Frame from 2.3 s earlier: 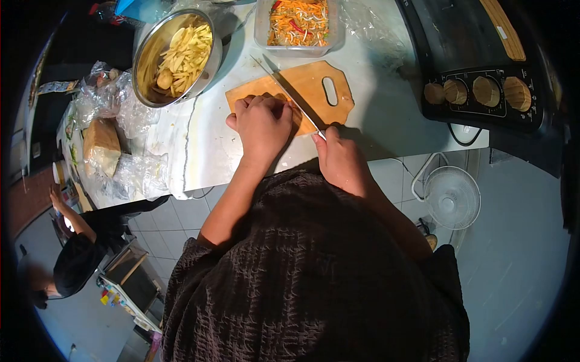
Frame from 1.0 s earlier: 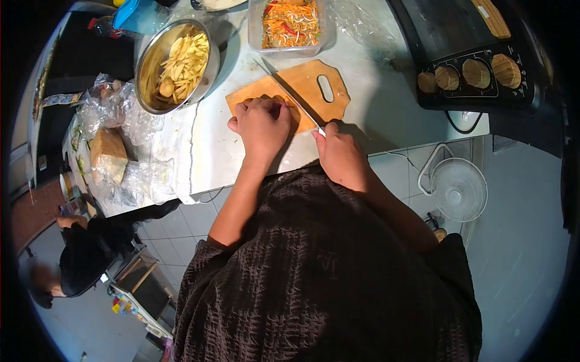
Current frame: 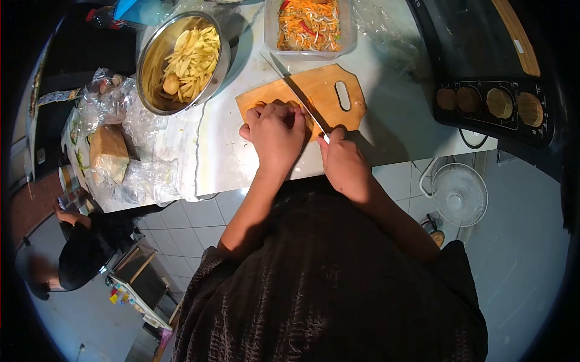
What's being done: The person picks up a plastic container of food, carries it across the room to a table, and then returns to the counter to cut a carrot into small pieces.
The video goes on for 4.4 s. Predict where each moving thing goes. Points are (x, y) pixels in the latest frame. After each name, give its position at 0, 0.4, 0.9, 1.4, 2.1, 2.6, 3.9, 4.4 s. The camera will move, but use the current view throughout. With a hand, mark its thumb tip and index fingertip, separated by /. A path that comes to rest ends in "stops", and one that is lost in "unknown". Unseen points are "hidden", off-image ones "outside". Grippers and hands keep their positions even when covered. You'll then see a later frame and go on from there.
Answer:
right hand: (320, 136)/(335, 140) (328, 145)/(343, 148) (323, 145)/(337, 148) (322, 141)/(335, 143) (325, 146)/(337, 151) (325, 146)/(338, 153) (319, 143)/(332, 147) (317, 147)/(330, 152)

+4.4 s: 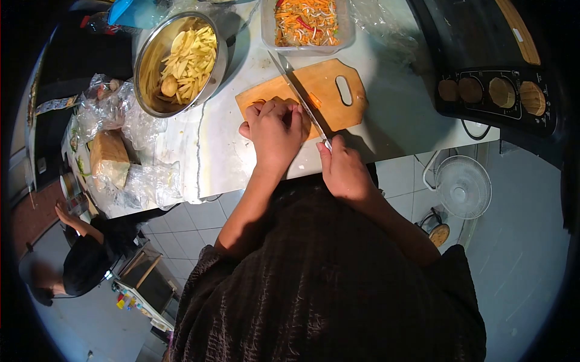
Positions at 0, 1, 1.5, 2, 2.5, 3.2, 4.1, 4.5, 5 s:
kitchen knife: (302, 101) (307, 102) (306, 102) (303, 100) (316, 109) (309, 107) (314, 119) (313, 115) (307, 109)
left hand: (296, 110)/(291, 109) (300, 108)/(295, 106) (300, 108)/(295, 106) (301, 108)/(296, 107) (302, 107)/(297, 107) (267, 116)/(257, 107) (294, 122)/(287, 114) (296, 113)/(289, 109) (295, 115)/(288, 114)
right hand: (320, 143)/(333, 148) (328, 142)/(340, 148) (325, 143)/(339, 147) (324, 139)/(338, 144) (338, 148)/(351, 152) (334, 145)/(348, 149) (338, 155)/(352, 158) (336, 150)/(349, 153) (334, 147)/(346, 151)

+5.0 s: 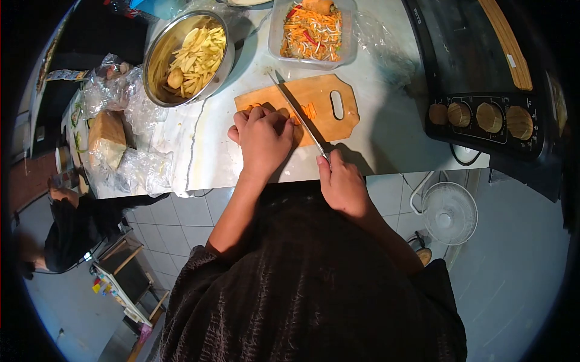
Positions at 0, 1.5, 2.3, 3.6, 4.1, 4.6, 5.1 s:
kitchen knife: (300, 119) (293, 114) (303, 116) (290, 112) (303, 115) (292, 116) (291, 115)
right hand: (321, 157)/(332, 162) (310, 152)/(324, 158) (320, 155)/(333, 159) (306, 151)/(321, 154) (320, 155)/(332, 161) (312, 156)/(325, 158) (313, 151)/(328, 154)

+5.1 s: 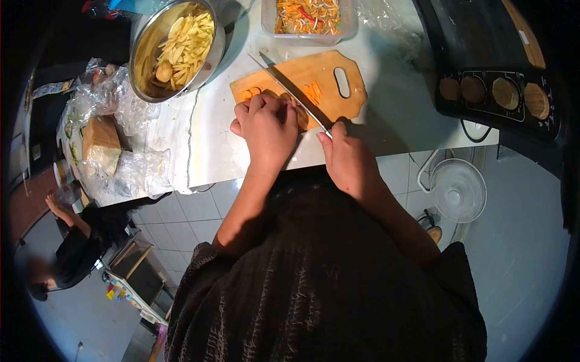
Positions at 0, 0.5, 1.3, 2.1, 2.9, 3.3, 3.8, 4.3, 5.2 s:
kitchen knife: (293, 96) (289, 93) (293, 97) (289, 95) (294, 100) (293, 101) (291, 99) (311, 103) (321, 112)
left hand: (290, 104)/(284, 102) (291, 106)/(285, 104) (290, 106)/(283, 104) (291, 105)/(284, 105) (288, 108)/(280, 105) (287, 108)/(281, 104) (286, 107)/(280, 105) (289, 107)/(281, 103) (276, 103)/(277, 84)
right hand: (321, 134)/(336, 136) (316, 130)/(335, 129) (322, 135)/(337, 137) (319, 131)/(336, 131) (325, 132)/(341, 135) (323, 131)/(341, 134) (326, 129)/(342, 130) (340, 138)/(356, 136) (355, 138)/(363, 134)

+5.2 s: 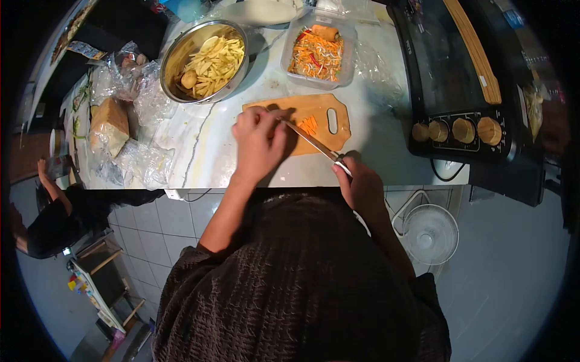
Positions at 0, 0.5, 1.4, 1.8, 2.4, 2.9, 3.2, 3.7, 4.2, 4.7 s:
kitchen knife: (313, 141) (311, 132) (305, 134) (305, 134) (302, 131) (310, 128) (307, 127) (309, 130) (304, 127) (302, 127)
round carrot slice: hidden hidden hidden hidden hidden (253, 143) (247, 138) (298, 130) (298, 128) (290, 124)
left hand: (281, 127)/(284, 112) (262, 140)/(257, 125) (264, 149)/(248, 142) (263, 146)/(251, 143) (262, 146)/(249, 142) (256, 145)/(243, 145) (248, 138)/(240, 137) (288, 129)/(286, 118) (297, 134)/(293, 122) (290, 128)/(281, 120)
right hand: (337, 165)/(343, 163) (339, 162)/(344, 169) (335, 167)/(341, 175) (334, 165)/(339, 170) (328, 164)/(332, 171) (333, 161)/(337, 163) (327, 165)/(331, 166) (329, 166)/(332, 168) stops

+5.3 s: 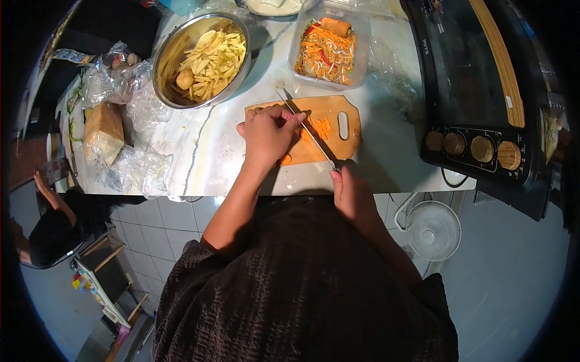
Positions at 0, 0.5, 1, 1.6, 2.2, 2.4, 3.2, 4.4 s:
kitchen knife: (310, 133) (309, 133) (320, 127) (322, 133) (314, 133) (310, 133) (307, 129) (302, 124)
round carrot slice: (285, 159) (285, 159) (295, 148) (304, 151) (305, 139) (304, 137) hidden hidden
left hand: (302, 116)/(290, 123) (300, 116)/(288, 120) (296, 145)/(291, 135) (304, 144)/(298, 133) (299, 136)/(293, 134) (299, 140)/(295, 136) (301, 138)/(296, 137) (300, 134)/(293, 136)
right hand: (331, 171)/(341, 178) (327, 167)/(338, 172) (345, 166)/(350, 175) (347, 170)/(353, 180) (332, 173)/(338, 183) (328, 174)/(335, 181) (322, 168)/(329, 175) (317, 167)/(325, 173)

